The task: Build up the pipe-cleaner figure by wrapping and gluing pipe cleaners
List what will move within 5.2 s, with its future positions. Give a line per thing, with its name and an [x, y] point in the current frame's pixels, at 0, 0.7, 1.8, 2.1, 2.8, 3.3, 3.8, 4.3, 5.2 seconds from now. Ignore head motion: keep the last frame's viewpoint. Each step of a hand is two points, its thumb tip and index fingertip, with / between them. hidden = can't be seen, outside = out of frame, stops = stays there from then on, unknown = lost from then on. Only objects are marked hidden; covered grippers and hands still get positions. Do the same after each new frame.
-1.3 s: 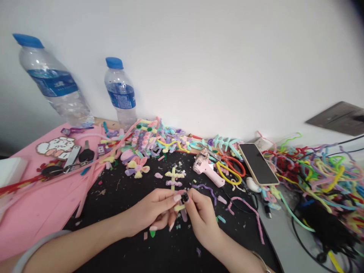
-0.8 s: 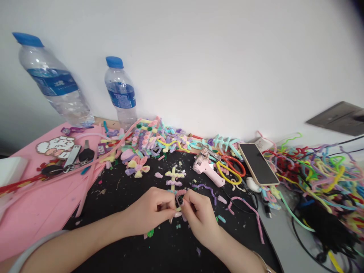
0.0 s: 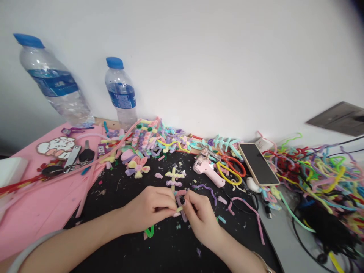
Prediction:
short pale yellow pipe cleaner: [179, 209] [180, 205] [177, 202] [178, 203] [179, 206] [177, 215] [177, 214] [180, 205] [179, 206]
left hand: [177, 208]/[175, 218] [175, 205]/[175, 210] [176, 202]/[175, 206] [177, 199]/[175, 208] [177, 205]/[177, 209] [177, 209]/[172, 219] [176, 210]/[176, 219] [176, 202]/[179, 211] [174, 202]/[177, 215]
right hand: [184, 199]/[190, 215] [184, 196]/[191, 211] [183, 196]/[180, 210] [181, 201]/[182, 215] [183, 196]/[184, 212] [179, 203]/[188, 216] [179, 202]/[188, 215] [182, 194]/[189, 208] [182, 201]/[183, 207]

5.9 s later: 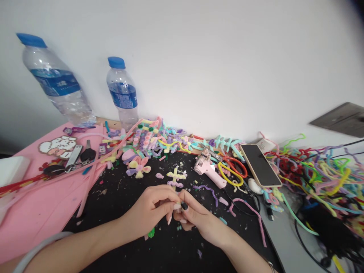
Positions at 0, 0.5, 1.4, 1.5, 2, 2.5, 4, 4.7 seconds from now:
left hand: [176, 203]/[176, 215] [180, 202]/[175, 212] [180, 202]/[178, 212] [181, 202]/[175, 212] [178, 198]/[178, 205] [178, 196]/[166, 208] [177, 198]/[175, 206] [180, 196]/[177, 204]
right hand: [185, 207]/[182, 212] [183, 199]/[183, 212] [186, 197]/[191, 211] [187, 197]/[191, 211] [188, 197]/[192, 212] [187, 198]/[191, 214] [186, 198]/[191, 213] [187, 197]/[192, 212]

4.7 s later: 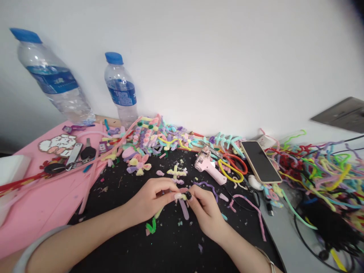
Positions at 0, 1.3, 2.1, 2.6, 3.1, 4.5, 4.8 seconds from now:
left hand: [180, 193]/[178, 200] [180, 195]/[176, 209] [178, 193]/[177, 205] [180, 193]/[176, 205] [181, 195]/[178, 206] [174, 190]/[179, 192] [174, 191]/[180, 195]
right hand: [188, 194]/[193, 208] [185, 195]/[188, 210] [187, 191]/[191, 205] [187, 189]/[190, 204] [186, 190]/[189, 204] [191, 187]/[192, 197] [190, 187]/[191, 195]

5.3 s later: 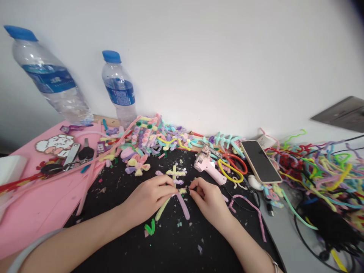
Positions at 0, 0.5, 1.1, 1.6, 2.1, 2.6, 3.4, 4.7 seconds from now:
pink hot glue gun: [209, 167] [209, 167] [208, 166] [214, 165] [204, 186] [204, 189] [204, 188] [209, 187]
short pale yellow pipe cleaner: [183, 191] [183, 190] [198, 190] stops
left hand: [173, 192]/[180, 197] [172, 190]/[179, 192] [171, 189]/[176, 188] [171, 189]/[176, 192] stops
right hand: [192, 190]/[191, 191] [192, 192]/[187, 191] [219, 174]/[216, 164] [218, 177]/[215, 162] [207, 196]/[203, 192] [207, 198]/[204, 197] [207, 197]/[203, 197] [211, 197]/[206, 195]

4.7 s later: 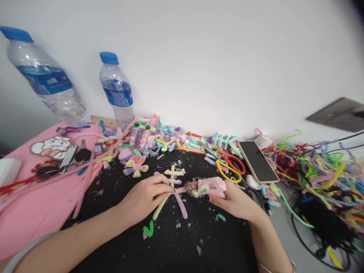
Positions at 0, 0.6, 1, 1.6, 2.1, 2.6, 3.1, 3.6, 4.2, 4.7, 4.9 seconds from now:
pink hot glue gun: [207, 187] [216, 172] [206, 169] [206, 173] stops
short pale yellow pipe cleaner: [196, 190] [196, 190] [196, 190] [196, 191] [183, 189] stops
left hand: [169, 189]/[175, 195] [169, 191]/[175, 195] [169, 190]/[175, 195] [169, 191]/[175, 195] [169, 191]/[175, 194] [170, 191]/[176, 193] [168, 193]/[178, 196] [169, 190]/[176, 194] [169, 192]/[179, 197] [174, 196]/[178, 200] [171, 193]/[178, 199]
right hand: [210, 197]/[204, 196] [219, 183]/[217, 185] [217, 181]/[209, 162] [204, 186]/[200, 188] [193, 188]/[189, 190] [190, 189]/[187, 196] [189, 190]/[185, 193] [191, 190]/[188, 191] [190, 190]/[188, 196] stops

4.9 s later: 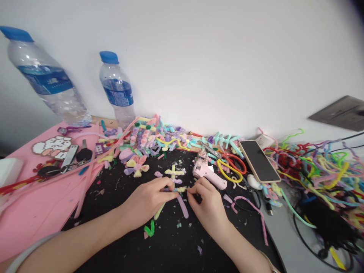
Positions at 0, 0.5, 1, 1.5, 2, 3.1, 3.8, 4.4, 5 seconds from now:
left hand: [171, 193]/[179, 199] [170, 191]/[180, 196] [169, 192]/[178, 199] [169, 193]/[178, 199] [171, 193]/[180, 197] [171, 192]/[178, 194] [170, 192]/[178, 194] [171, 191]/[176, 191] [171, 189]/[176, 192]
right hand: [191, 191]/[190, 197] [191, 190]/[188, 197] [189, 190]/[182, 189] [187, 190]/[180, 191] [189, 189]/[183, 190] [190, 186]/[183, 187] [189, 188]/[183, 190] [186, 189]/[181, 191] [183, 191]/[179, 192]

